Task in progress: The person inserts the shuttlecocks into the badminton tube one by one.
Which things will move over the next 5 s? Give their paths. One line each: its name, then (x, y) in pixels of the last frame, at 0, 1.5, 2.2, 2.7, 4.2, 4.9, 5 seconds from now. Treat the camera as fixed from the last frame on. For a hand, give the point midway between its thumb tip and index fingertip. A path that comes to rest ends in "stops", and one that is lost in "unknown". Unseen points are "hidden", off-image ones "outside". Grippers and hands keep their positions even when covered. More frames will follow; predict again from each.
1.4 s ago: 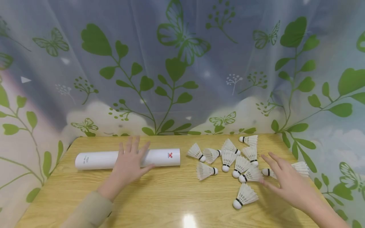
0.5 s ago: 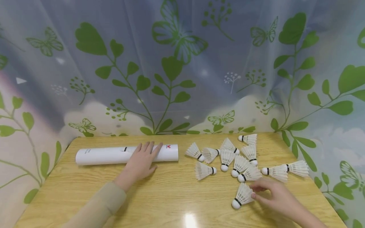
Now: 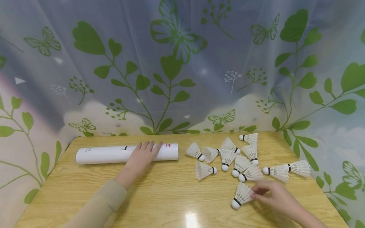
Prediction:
white shuttlecock tube: (127, 154) (136, 154) (142, 154) stops
white feather shuttlecock: (242, 196) (224, 158) (208, 139) (195, 135) (191, 140) stops
left hand: (156, 147) (164, 149) (166, 149) stops
right hand: (247, 192) (232, 156) (217, 140) (204, 135) (194, 139) (208, 142) (211, 142)

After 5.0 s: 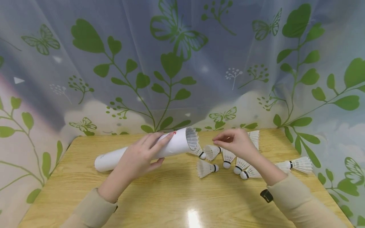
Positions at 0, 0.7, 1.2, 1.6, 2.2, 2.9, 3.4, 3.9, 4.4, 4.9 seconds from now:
white feather shuttlecock: (250, 173) (250, 173) (250, 173) (252, 170) (258, 165) (245, 133) (223, 127) (204, 133) (199, 138) (197, 141)
right hand: (213, 140) (245, 147) (259, 162) (259, 169) (261, 164) (252, 136) (230, 130) (213, 134) (202, 140) (195, 144)

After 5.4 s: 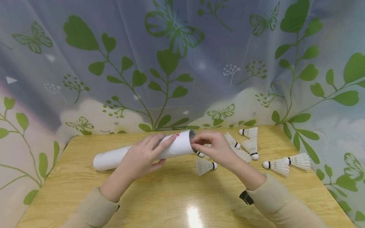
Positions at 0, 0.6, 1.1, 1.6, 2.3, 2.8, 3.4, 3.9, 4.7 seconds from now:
white shuttlecock tube: (144, 151) (143, 151) (141, 151) (138, 152) (133, 153) stops
white feather shuttlecock: (192, 141) (192, 142) (190, 142) (187, 142) (182, 143) stops
white feather shuttlecock: (238, 161) (238, 161) (238, 161) (238, 161) (238, 161) (239, 158) (241, 154) (232, 139) (204, 130)
left hand: (171, 146) (170, 147) (169, 147) (166, 147) (161, 148) stops
right hand: (191, 144) (203, 139) (228, 136) (243, 140) (246, 150) (245, 154) (247, 150) (240, 139) (218, 133)

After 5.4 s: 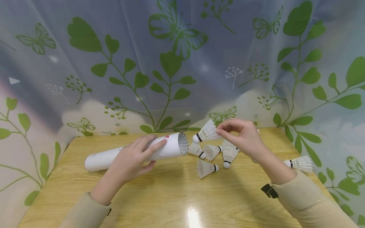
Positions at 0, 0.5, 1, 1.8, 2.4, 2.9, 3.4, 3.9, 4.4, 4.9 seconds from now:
white feather shuttlecock: (206, 132) (195, 135) (188, 138) (185, 141) (184, 142) (184, 144) stops
right hand: (216, 131) (206, 134) (195, 139) (184, 143) (184, 145) (200, 138) (223, 135) (242, 136) (262, 143) (280, 158)

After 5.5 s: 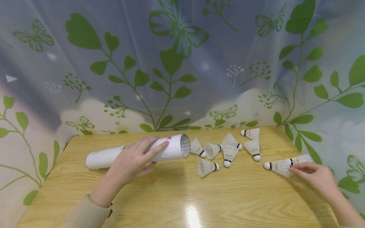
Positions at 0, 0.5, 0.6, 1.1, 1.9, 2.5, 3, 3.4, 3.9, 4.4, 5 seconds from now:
white feather shuttlecock: (279, 167) (279, 167) (279, 167) (273, 148) (237, 128) (208, 131) (195, 139) (191, 141) (189, 143) stops
right hand: (286, 166) (283, 166) (284, 164) (277, 147) (244, 128) (217, 130) (202, 137) (193, 141) (187, 143) (184, 146) (203, 133)

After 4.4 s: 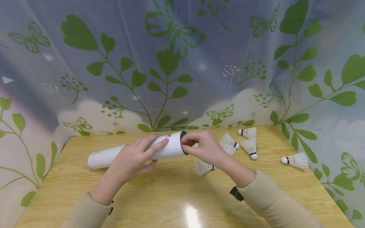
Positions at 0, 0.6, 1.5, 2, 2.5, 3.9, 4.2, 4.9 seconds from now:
white feather shuttlecock: (295, 160) (295, 160) (295, 160) (295, 160) (295, 160) (290, 160) (290, 161) (279, 145)
right hand: (181, 145) (200, 132) (272, 130) (292, 146) (305, 157) (300, 161) (300, 159) (288, 143)

